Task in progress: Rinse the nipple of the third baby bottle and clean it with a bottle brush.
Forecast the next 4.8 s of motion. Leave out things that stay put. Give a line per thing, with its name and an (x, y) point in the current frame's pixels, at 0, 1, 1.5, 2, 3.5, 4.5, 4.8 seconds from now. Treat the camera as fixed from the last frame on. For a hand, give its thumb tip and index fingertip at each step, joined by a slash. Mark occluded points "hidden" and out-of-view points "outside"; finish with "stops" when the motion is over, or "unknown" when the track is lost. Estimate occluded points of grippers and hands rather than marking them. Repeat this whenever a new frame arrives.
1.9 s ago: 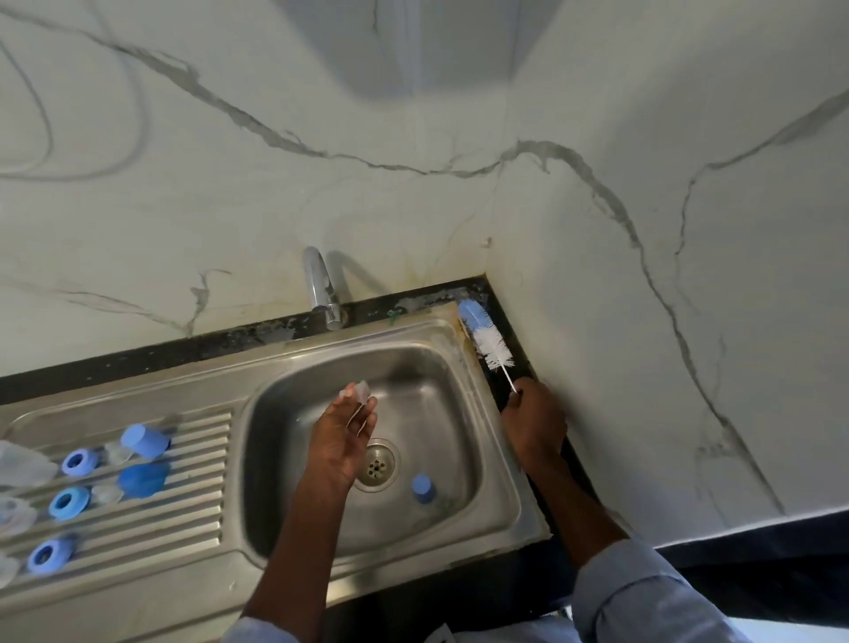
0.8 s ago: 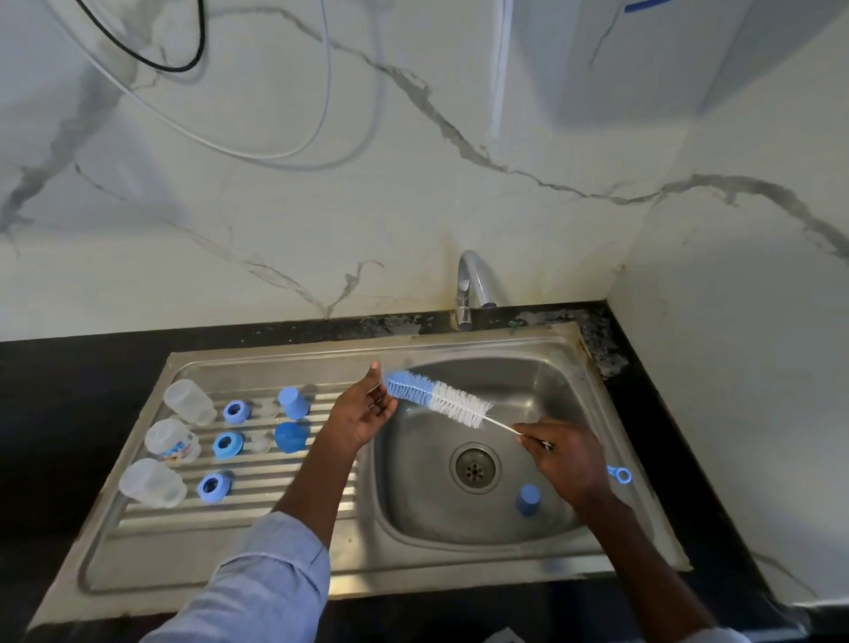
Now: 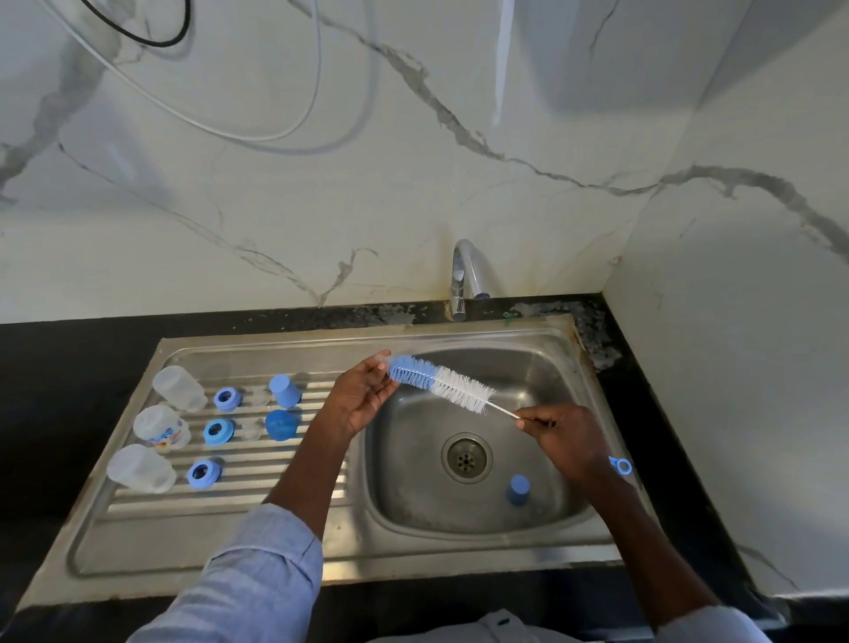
blue and white bottle brush: (463, 390) (466, 397) (487, 383) (432, 379) (440, 357) (441, 368) (439, 354)
clear baby bottle nipple: (385, 366) (397, 374) (373, 376) (408, 379) (431, 382) (421, 381) (429, 382)
left hand: (386, 365)/(388, 359) (400, 363)/(405, 363) (379, 373)/(386, 371) (403, 370)/(420, 371) (437, 385)/(434, 375) (424, 386)/(427, 375) (446, 393)/(445, 379)
right hand: (516, 423)/(509, 415) (523, 430)/(517, 423) (547, 439)/(533, 425) (496, 426)/(482, 410) (488, 414)/(475, 400) (492, 424)/(479, 407) (491, 412)/(474, 393)

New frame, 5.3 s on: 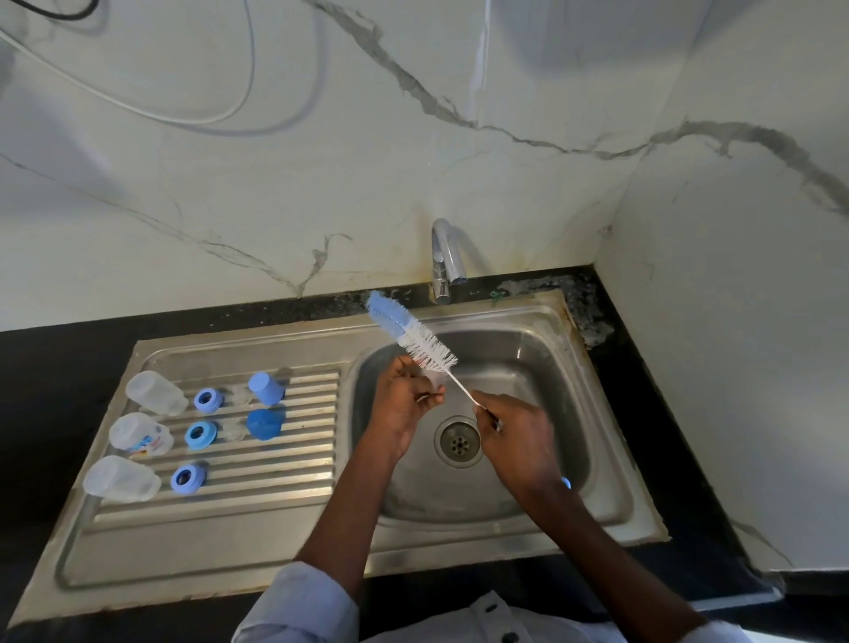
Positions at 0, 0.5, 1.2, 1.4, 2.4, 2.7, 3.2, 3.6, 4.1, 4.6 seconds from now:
blue and white bottle brush: (428, 347) (430, 344) (439, 349) (442, 353) (489, 363) (528, 356) (621, 357) stops
clear baby bottle nipple: (426, 374) (422, 369) (421, 367) (422, 368) (461, 366) (516, 360) (553, 368) (521, 376) (463, 334) (466, 310)
left hand: (431, 391)/(431, 367) (422, 368)/(436, 359) (426, 372)/(425, 367) (425, 376)/(426, 375) (459, 356)/(467, 367) (516, 347)/(523, 360) (557, 367)/(562, 370) (520, 370)/(520, 374) (459, 338)/(466, 346) (445, 283)/(441, 282)
right hand: (482, 410)/(467, 395) (483, 414)/(469, 403) (492, 408)/(480, 391) (492, 412)/(479, 393) (529, 430)/(519, 421) (580, 425)/(567, 427) (654, 424)/(651, 420) (599, 396)/(606, 378) (460, 342)/(466, 336) (459, 313)/(468, 300)

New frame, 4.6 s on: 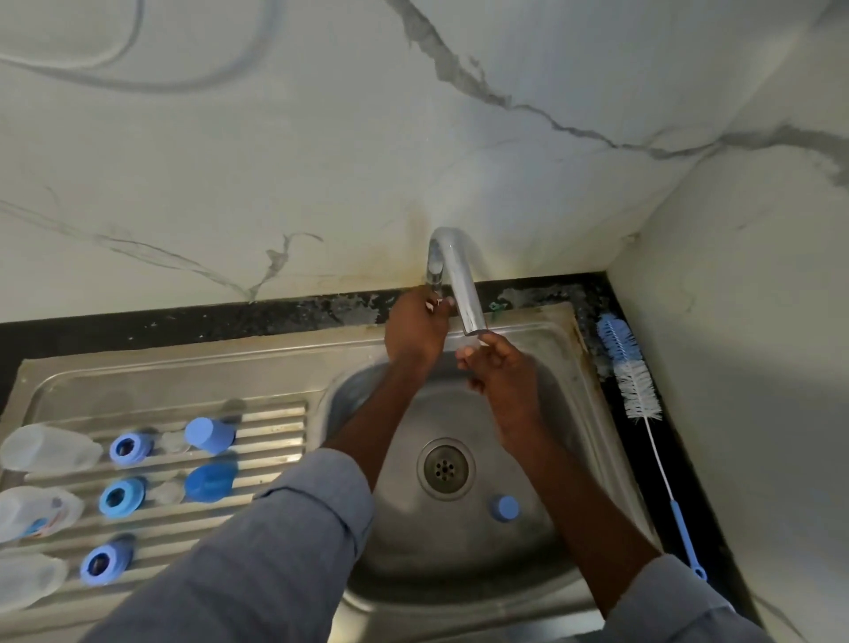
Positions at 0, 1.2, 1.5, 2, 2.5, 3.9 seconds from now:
clear baby bottle nipple: (471, 345) (447, 347) (447, 339) (470, 389) (471, 407) (152, 566)
left hand: (443, 303)/(437, 300) (414, 322)/(420, 321) (416, 318)/(418, 320) (431, 311)/(436, 311) (390, 404)/(397, 389) outside/(109, 642)
right hand: (463, 350)/(473, 330) (441, 357)/(456, 343) (452, 342)/(452, 333) (469, 390)/(461, 379) (470, 419)/(467, 409) (148, 574)/(145, 565)

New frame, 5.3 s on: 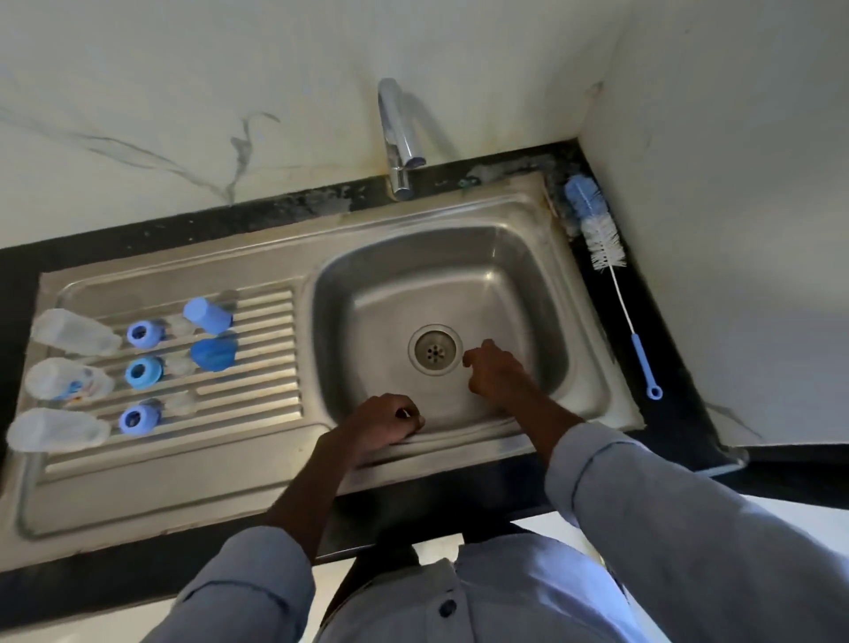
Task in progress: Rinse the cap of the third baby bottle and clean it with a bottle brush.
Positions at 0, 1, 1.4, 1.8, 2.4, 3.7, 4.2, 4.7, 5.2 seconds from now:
blue and white bottle brush: (604, 243) (604, 243) (604, 243) (604, 243) (604, 243) (604, 243) (604, 243) (601, 243) (548, 250)
light blue baby bottle cap: hidden (424, 220) (422, 228) (416, 231) (427, 221) (451, 259) (480, 266) (489, 276) (398, 276)
left hand: (422, 421)/(417, 424) (403, 174)/(388, 182) (374, 205)/(385, 204) (368, 208)/(382, 202) (370, 208)/(385, 203) (411, 250)/(424, 245) (489, 267)/(482, 257) (500, 278)/(495, 270) (396, 269)/(403, 270)
right hand: (483, 381)/(474, 364) (411, 237)/(422, 206) (408, 243)/(420, 213) (412, 226)/(413, 220) (430, 217)/(415, 220) (439, 254)/(462, 240) (545, 262)/(540, 257) (611, 301)/(611, 280) (567, 300)/(559, 276)

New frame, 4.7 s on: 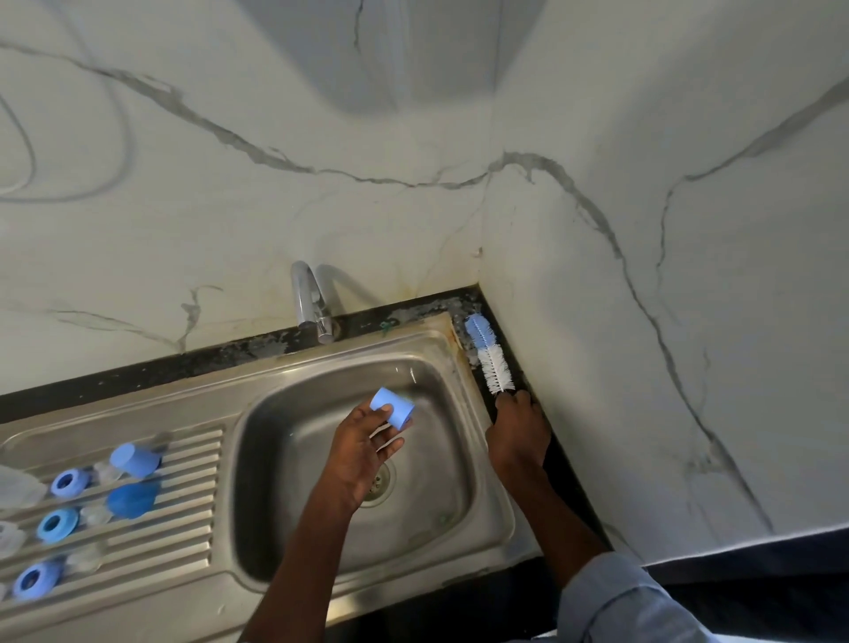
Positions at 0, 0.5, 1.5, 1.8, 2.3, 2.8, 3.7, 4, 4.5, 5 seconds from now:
blue and white bottle brush: (496, 370) (448, 380) (324, 420) (327, 418) (324, 428) (324, 428) (323, 432) (309, 426) (293, 420) (305, 398)
light blue baby bottle cap: (391, 407) (307, 413) (241, 416) (252, 413) (254, 426) (250, 423) (233, 422) (235, 436) (255, 422) (271, 412)
left hand: (390, 411)/(389, 403) (299, 408)/(308, 408) (232, 410)/(248, 407) (233, 410)/(248, 405) (237, 418)/(250, 412) (230, 413)/(256, 413) (228, 425)/(240, 416) (234, 415)/(239, 410) (261, 412)/(264, 403) (262, 397)/(283, 390)
right hand: (502, 423)/(502, 403) (458, 425)/(451, 404) (348, 437)/(341, 427) (352, 435)/(344, 424) (350, 437)/(343, 430) (348, 439)/(341, 433) (347, 445)/(340, 436) (342, 445)/(326, 434) (327, 434)/(313, 420) (327, 428)/(314, 412)

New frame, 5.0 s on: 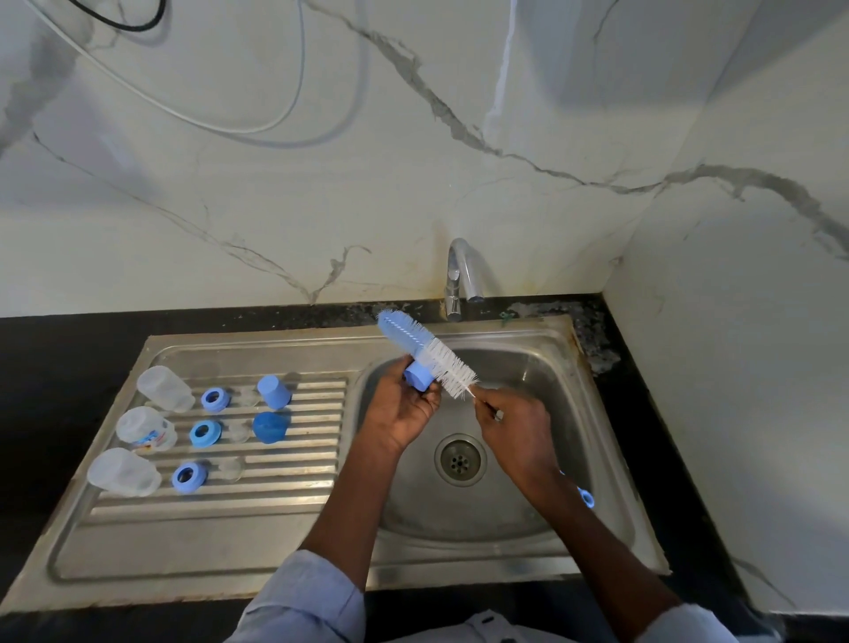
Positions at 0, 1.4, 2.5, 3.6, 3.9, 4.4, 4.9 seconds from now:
blue and white bottle brush: (448, 369) (434, 379) (450, 368) (456, 361) (455, 371) (468, 395) (532, 388)
light blue baby bottle cap: (419, 375) (403, 375) (415, 371) (429, 372) (434, 376) (443, 375) (448, 376)
left hand: (416, 359)/(430, 357) (415, 376)/(415, 361) (418, 370)/(420, 356) (420, 365)/(432, 367) (432, 376)/(433, 361) (435, 380)/(433, 373) (453, 382)/(449, 379)
right hand: (480, 401)/(469, 383) (474, 417)/(461, 395) (482, 415)/(470, 393) (492, 401)/(478, 379) (480, 412)/(463, 395) (491, 431)/(473, 418) (561, 432)/(550, 421)

